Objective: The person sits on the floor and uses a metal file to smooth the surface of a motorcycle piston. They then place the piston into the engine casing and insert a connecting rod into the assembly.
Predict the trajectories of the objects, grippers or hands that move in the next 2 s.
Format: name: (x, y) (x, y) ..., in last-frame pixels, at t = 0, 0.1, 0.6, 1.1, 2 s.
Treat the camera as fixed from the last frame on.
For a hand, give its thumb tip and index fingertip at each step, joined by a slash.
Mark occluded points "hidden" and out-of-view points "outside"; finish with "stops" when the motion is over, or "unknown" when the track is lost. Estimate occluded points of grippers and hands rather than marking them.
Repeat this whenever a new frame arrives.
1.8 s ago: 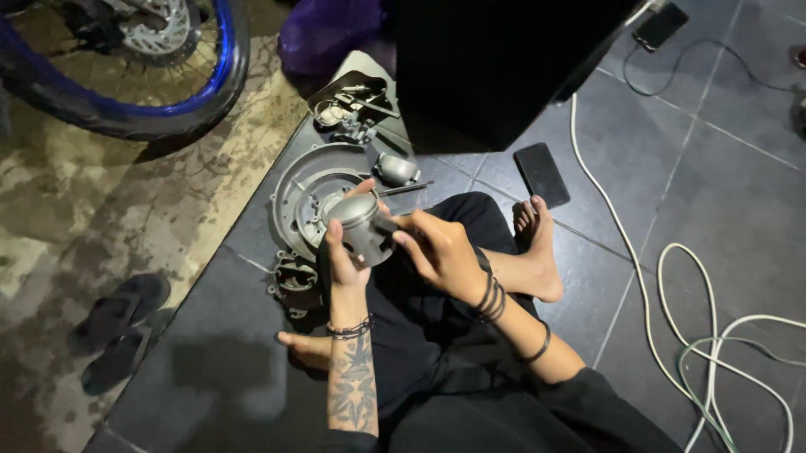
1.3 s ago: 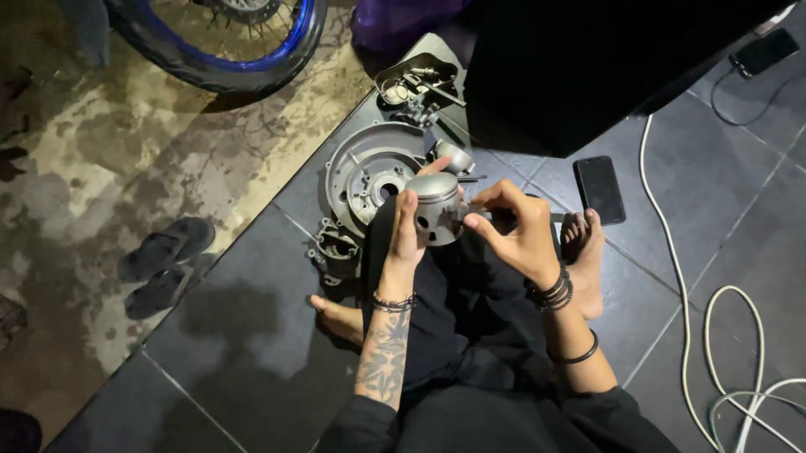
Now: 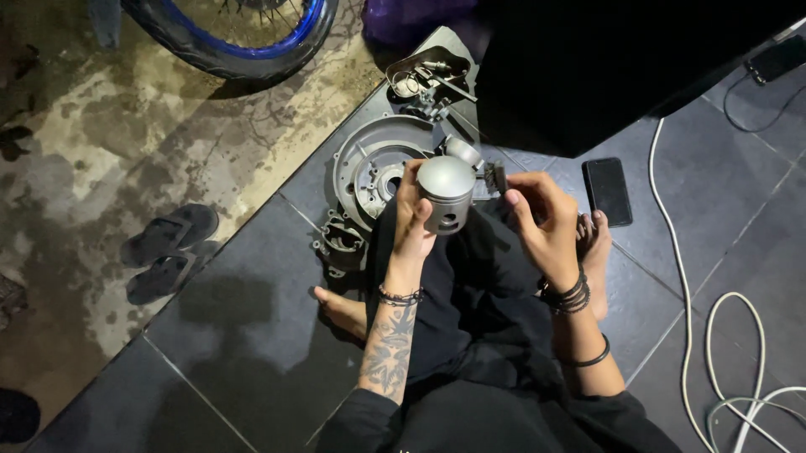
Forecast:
small dark-handled wire brush: (499, 180) (501, 177) (482, 198) (492, 195) (483, 212)
left hand: (425, 208)/(436, 161) (423, 211)/(429, 166) (446, 216)/(433, 171) (449, 227)/(437, 181) (449, 218)/(431, 178)
right hand: (509, 188)/(505, 177) (511, 183)/(507, 174) (484, 210)/(486, 202) (497, 205)/(495, 198) (486, 221)/(485, 214)

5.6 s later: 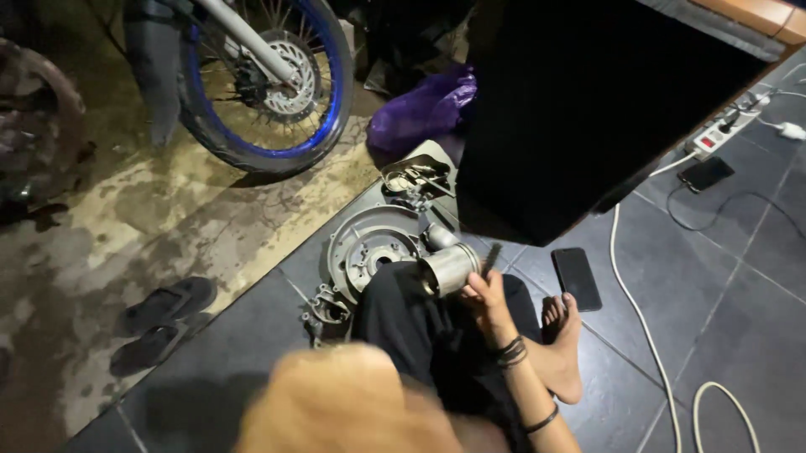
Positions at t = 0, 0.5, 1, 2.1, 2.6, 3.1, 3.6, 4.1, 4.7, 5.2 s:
silver motorcycle piston: (450, 269) (410, 273) (417, 257) (416, 269) (417, 273) (409, 274) (418, 274) (412, 276) (402, 255) (430, 270)
small dark-handled wire brush: (489, 264) (464, 231) (464, 274) (473, 256) (473, 256) (460, 273) (473, 266) (468, 264) (441, 293) (481, 256)
right hand: (471, 276)/(478, 268) (467, 236)/(461, 215) (433, 279)/(448, 279) (435, 265)/(449, 258) (427, 288)/(456, 266) (414, 314)/(444, 292) (432, 293)/(459, 273) (429, 290)/(457, 274) (417, 319)/(442, 297) (429, 279)/(458, 264)

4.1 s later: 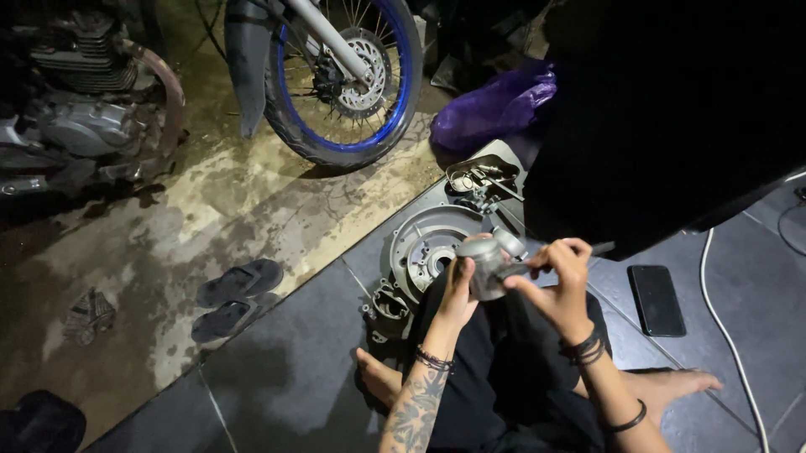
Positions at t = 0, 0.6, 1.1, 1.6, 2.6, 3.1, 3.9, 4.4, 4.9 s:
silver motorcycle piston: (482, 268) (471, 246) (503, 264) (507, 276) (498, 265) (500, 268) (508, 274) (498, 274) (503, 283)
small dark-handled wire brush: (545, 262) (511, 289) (562, 255) (571, 254) (555, 251) (565, 248) (569, 250) (549, 269) (556, 276)
left hand: (469, 258)/(489, 236) (449, 241)/(476, 230) (523, 276)/(504, 240) (526, 281)/(507, 251) (520, 273)/(499, 249) (514, 279)/(501, 247) (518, 290)/(505, 252) (521, 286)/(499, 252) (522, 293)/(502, 263)
right hand: (501, 284)/(532, 271) (485, 312)/(512, 292) (503, 273)/(535, 260) (507, 272)/(542, 259) (486, 278)/(524, 267) (499, 263)/(536, 256) (507, 249)/(544, 247) (505, 280)/(543, 274) (487, 301)/(522, 291)

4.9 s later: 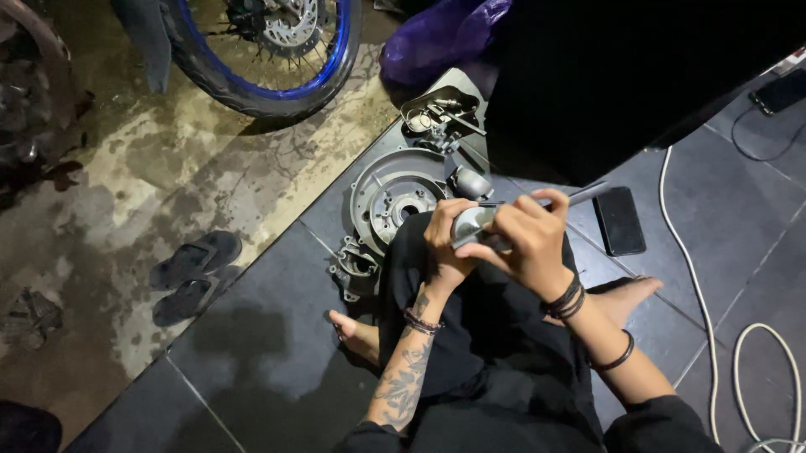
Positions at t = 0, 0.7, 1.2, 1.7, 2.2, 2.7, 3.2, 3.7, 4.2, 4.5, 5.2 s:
small dark-handled wire brush: (526, 215) (524, 220) (525, 220) (540, 199) (528, 225) (531, 209) (536, 220) (540, 215) (538, 200) (539, 186) (542, 209)
left hand: (492, 237)/(469, 207) (471, 264)/(469, 210) (473, 257)/(472, 210) (505, 234)/(482, 211) (479, 272)/(470, 206) (491, 223)/(470, 205) (488, 261)/(464, 201) (503, 237)/(460, 200) (494, 232)/(471, 206) (489, 233)/(470, 210) (495, 238)/(464, 209)
right hand: (455, 251)/(492, 235) (465, 248)/(495, 242) (456, 254)/(489, 240) (471, 229)/(512, 220) (464, 265)/(498, 247) (464, 240)/(501, 221) (471, 259)/(509, 238) (482, 246)/(520, 224) (465, 236)/(506, 218) (467, 217)/(504, 202) (470, 246)/(512, 225)

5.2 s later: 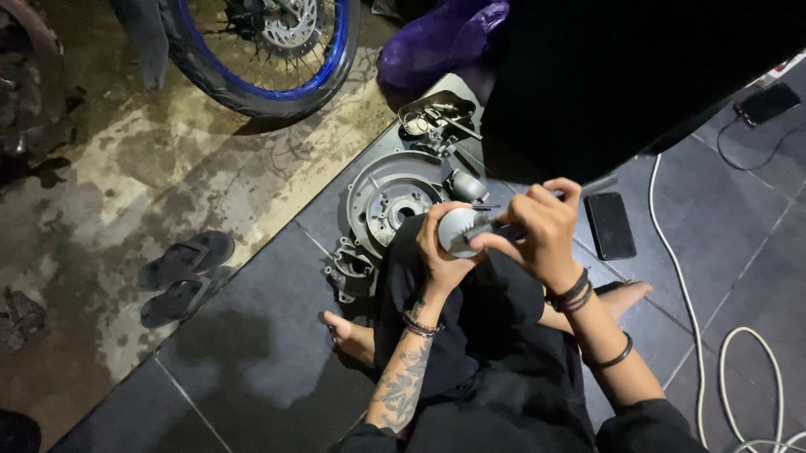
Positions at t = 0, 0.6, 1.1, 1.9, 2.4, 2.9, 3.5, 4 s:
small dark-handled wire brush: (539, 209) (520, 191) (519, 223) (524, 225) (530, 231) (532, 224) (529, 232) (527, 233)
left hand: (492, 238)/(461, 209) (483, 233)/(453, 203) (476, 262)/(459, 203) (473, 264)/(468, 209) (481, 273)/(461, 206) (495, 241)/(462, 206) (490, 262)/(464, 208) (485, 267)/(464, 206)
right hand: (468, 246)/(509, 225) (453, 224)/(490, 205) (459, 260)/(496, 238) (456, 264)/(493, 243) (462, 271)/(500, 250) (473, 251)/(508, 232) (469, 261)/(505, 245) (467, 262)/(503, 246)

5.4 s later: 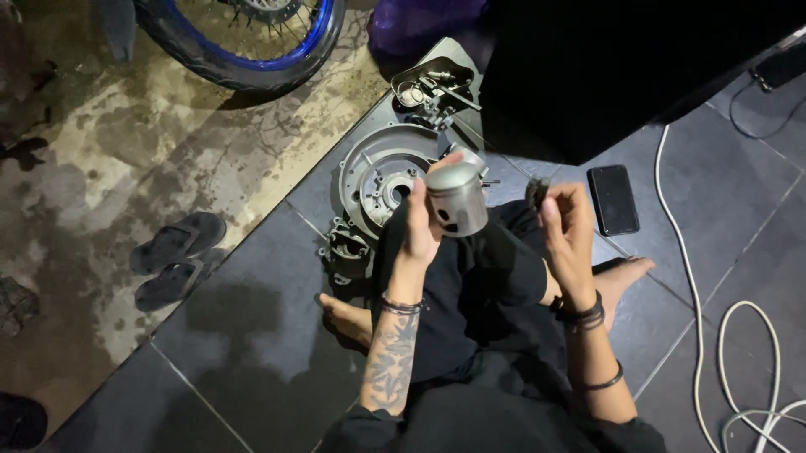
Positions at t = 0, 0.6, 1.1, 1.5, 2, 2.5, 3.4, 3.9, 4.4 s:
silver motorcycle piston: (457, 200) (446, 213) (444, 212) (451, 211) (452, 214) (446, 215) stops
small dark-handled wire brush: (540, 196) (477, 242) (480, 252) (484, 248) (498, 239) (530, 211) (528, 198) (517, 206) (512, 204)
left hand: (419, 178)/(461, 152) (416, 191)/(453, 174) (414, 194)/(446, 176) (432, 195)/(453, 174) (452, 223)/(453, 174) (437, 209)/(450, 177) (445, 207)/(453, 175) (445, 213)/(453, 178) (428, 212)/(449, 179)
right hand: (551, 199)/(547, 197) (471, 242)/(479, 230) (473, 252)/(478, 242) (479, 250)/(484, 241) (498, 243)/(502, 231) (482, 235)/(509, 218) (475, 230)/(503, 207) (462, 251)/(494, 226) (451, 249)/(482, 225)

